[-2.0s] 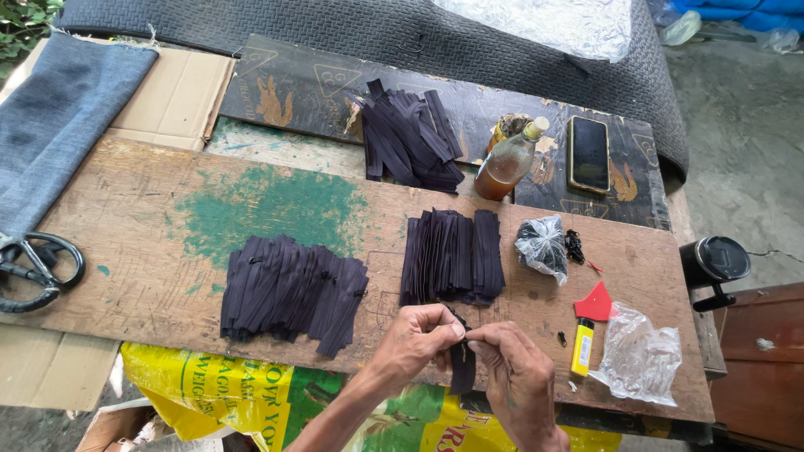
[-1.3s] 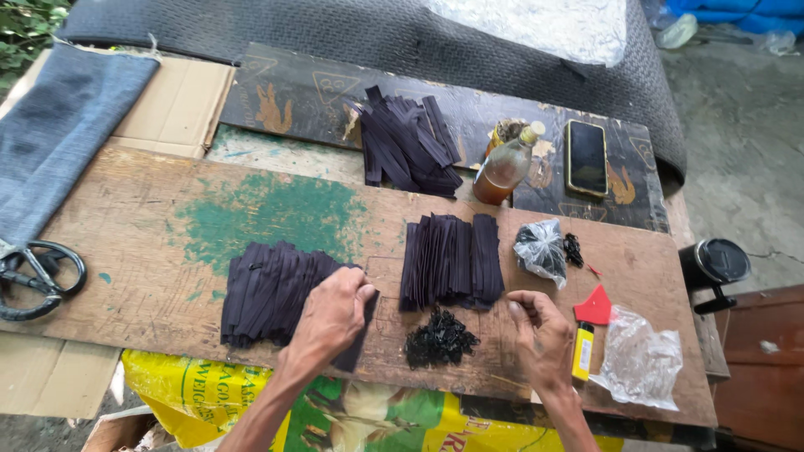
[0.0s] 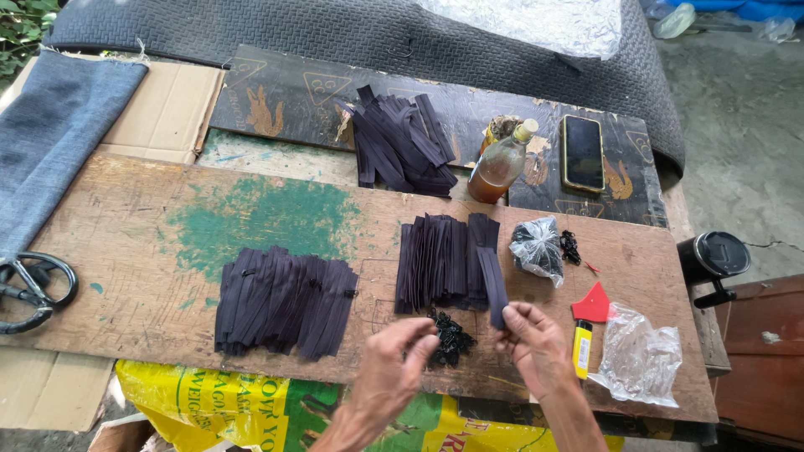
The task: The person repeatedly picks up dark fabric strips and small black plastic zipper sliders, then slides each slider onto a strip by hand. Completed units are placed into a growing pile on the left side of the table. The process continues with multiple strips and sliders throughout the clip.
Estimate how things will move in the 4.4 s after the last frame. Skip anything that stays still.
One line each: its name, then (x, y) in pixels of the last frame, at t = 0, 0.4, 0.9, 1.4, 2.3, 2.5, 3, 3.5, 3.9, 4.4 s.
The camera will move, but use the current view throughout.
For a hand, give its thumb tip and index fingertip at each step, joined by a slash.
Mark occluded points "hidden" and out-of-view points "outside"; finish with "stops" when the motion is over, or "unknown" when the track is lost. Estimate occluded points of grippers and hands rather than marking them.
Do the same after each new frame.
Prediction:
dark zipper strip: (492, 286) (482, 297) (480, 304) (483, 306) (459, 354) (458, 359) (405, 345) (414, 370) (428, 386) (439, 398)
small black zipper slider: hidden hidden hidden hidden hidden hidden hidden (462, 347) (500, 328) (461, 351)
left hand: (433, 342)/(432, 325) (482, 345)/(484, 332) (484, 360)/(484, 337) (481, 358)/(483, 343) (460, 329)/(459, 327) (460, 331)/(460, 329) (413, 322)/(415, 322) (422, 338)/(424, 337) (438, 348)/(442, 348) (451, 358)/(457, 362)
right hand: (511, 313)/(507, 312) (494, 326)/(487, 329) (478, 296)/(493, 259) (494, 294)/(501, 276) (473, 335)/(469, 333) (479, 324)/(473, 319) (482, 350)/(477, 348) (469, 356)/(465, 347) (507, 329)/(496, 324) (475, 351)/(468, 339)

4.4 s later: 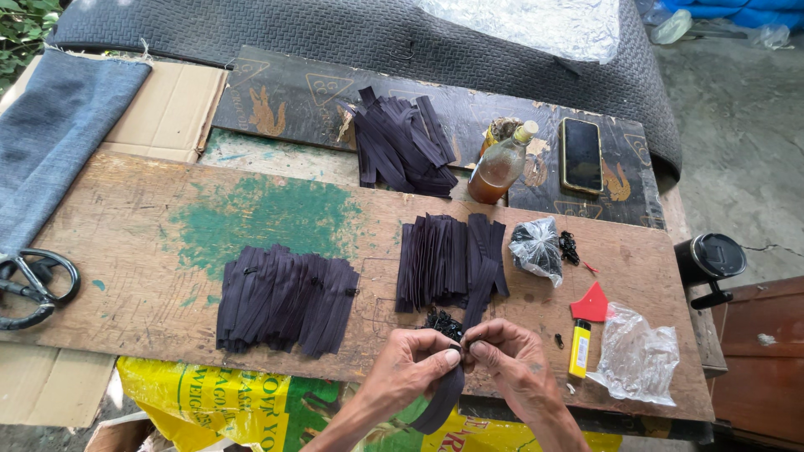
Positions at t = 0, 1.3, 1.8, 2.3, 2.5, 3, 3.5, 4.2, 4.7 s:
dark zipper strip: (443, 394) (441, 375) (456, 369) (456, 371) (456, 372) (450, 380) (448, 383) (448, 382) (454, 380)
small black zipper slider: (465, 348) (455, 336) (461, 360) (461, 363) (461, 363) (461, 354) stops
left hand: (456, 354)/(461, 359) (445, 336)/(450, 344) (447, 354)/(447, 362) (451, 360)/(451, 365) (452, 363)/(451, 366) (451, 352)/(458, 352) stops
right hand: (479, 348)/(471, 336) (472, 342)/(459, 320) (468, 365)/(467, 328) (467, 371)/(468, 334) (468, 368)/(465, 333) (470, 363)/(468, 341) stops

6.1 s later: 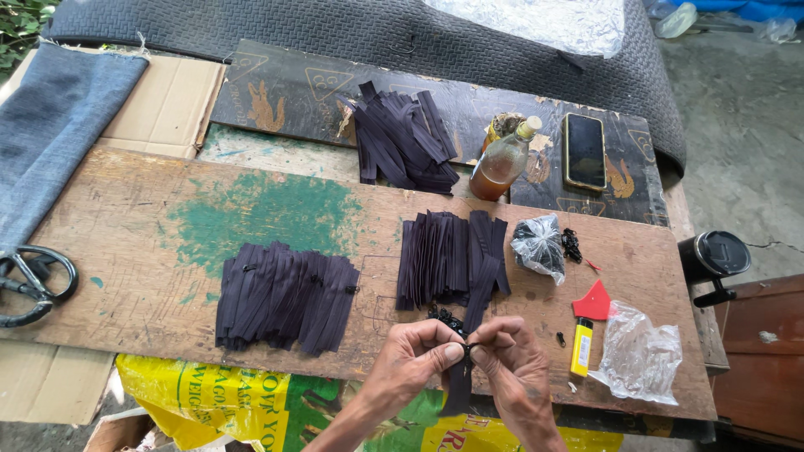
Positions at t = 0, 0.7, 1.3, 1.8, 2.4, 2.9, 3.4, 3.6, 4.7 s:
dark zipper strip: (459, 380) (450, 375) (450, 373) (451, 372) (370, 328) (336, 309) stops
dark zipper strip: (480, 290) (480, 290) (480, 290) (480, 290) (480, 290) (482, 301) (496, 305) (468, 372) (457, 372)
left hand: (459, 349)/(462, 349) (458, 343)/(459, 347) (454, 330)/(456, 340) (447, 320)/(452, 332) (372, 304)/(374, 292) (359, 327)/(373, 311) (375, 333)/(377, 307) (446, 355)/(448, 338) (460, 341)/(457, 344)
right hand: (476, 353)/(485, 337) (466, 351)/(470, 351) (460, 363)/(462, 347) (464, 352)/(464, 355) (495, 317)/(492, 312) (479, 279)/(498, 247) (503, 296)/(504, 280) (479, 351)/(478, 336) (478, 329)/(471, 329)

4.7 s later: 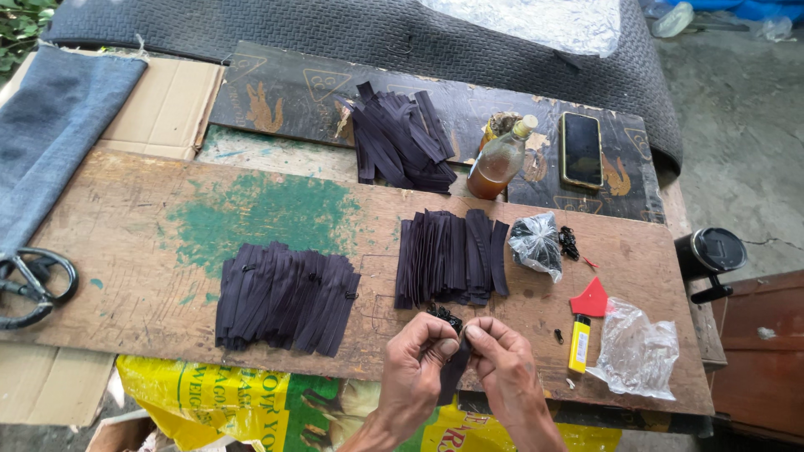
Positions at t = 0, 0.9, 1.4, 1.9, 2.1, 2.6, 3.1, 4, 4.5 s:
dark zipper strip: (454, 369) (408, 372) (410, 375) (414, 371) (414, 372) (421, 376) (439, 385) (435, 385) (431, 394)
small black zipper slider: hidden hidden hidden hidden hidden hidden (474, 337) (497, 327) (472, 339)
left hand: (457, 339)/(454, 341) (412, 341)/(416, 348) (419, 346)/(421, 353) (424, 344)/(428, 351) (423, 345)/(427, 352) (430, 348)/(433, 350) (450, 352)/(452, 352) stops
right hand: (476, 327)/(469, 327) (477, 330)/(471, 326) (476, 325)/(460, 319) (471, 320)/(463, 313) (466, 321)/(453, 313) (484, 336)/(474, 324) (484, 343)/(476, 329) (511, 326)/(496, 322) (477, 343)/(465, 336)

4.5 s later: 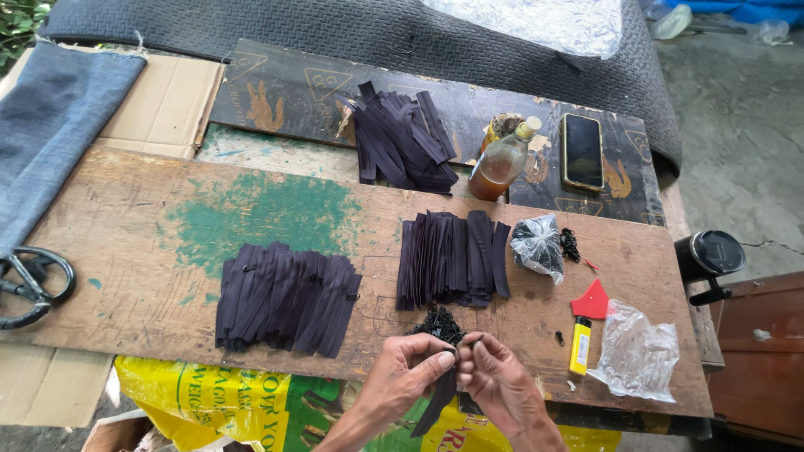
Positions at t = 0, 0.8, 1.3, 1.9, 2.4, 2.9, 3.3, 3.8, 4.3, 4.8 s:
dark zipper strip: (438, 397) (437, 403) (434, 399) (452, 378) (453, 375) (452, 378) (442, 391) (442, 391) (451, 393) (451, 387)
small black zipper slider: (476, 342) (461, 359) (458, 356) (461, 357) (462, 363) (456, 365) (458, 357) stops
right hand: (482, 346)/(469, 339) (471, 357)/(465, 351) (463, 357)/(457, 349) (465, 361)/(464, 329) (468, 369)/(467, 331) (464, 371)/(452, 365) (467, 367)/(463, 345) (467, 367)/(461, 348) stops

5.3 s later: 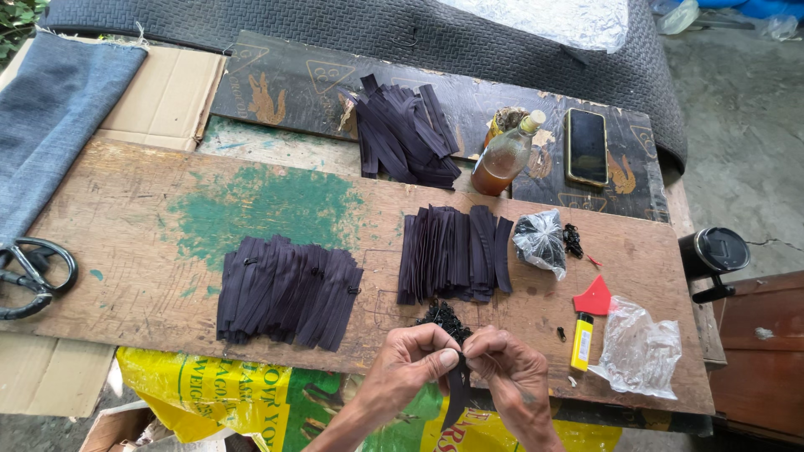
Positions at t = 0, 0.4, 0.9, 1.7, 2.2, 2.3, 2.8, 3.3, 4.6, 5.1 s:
dark zipper strip: (457, 389) (457, 380) (446, 369) (441, 371) (358, 310) (366, 276) (351, 282) (352, 299) (352, 312) (352, 312)
dark zipper strip: (502, 255) (502, 255) (502, 255) (502, 255) (503, 255) (505, 258) (511, 307) (491, 331) (464, 379) (462, 376)
left hand: (455, 356)/(457, 360) (455, 347)/(457, 349) (449, 333)/(449, 344) (432, 313)/(434, 323) (359, 272)/(354, 256) (359, 301)/(364, 282) (345, 331)/(359, 289) (352, 303)/(318, 264) (465, 362)/(461, 351) (461, 353)/(457, 357)
right hand: (470, 359)/(471, 356) (473, 353)/(476, 337) (458, 364)/(457, 349) (466, 347)/(462, 345) (512, 289)/(514, 284) (523, 289)/(525, 285) (536, 316)/(551, 302) (509, 335)/(514, 316) (474, 355)/(469, 353) (471, 351)/(465, 353)

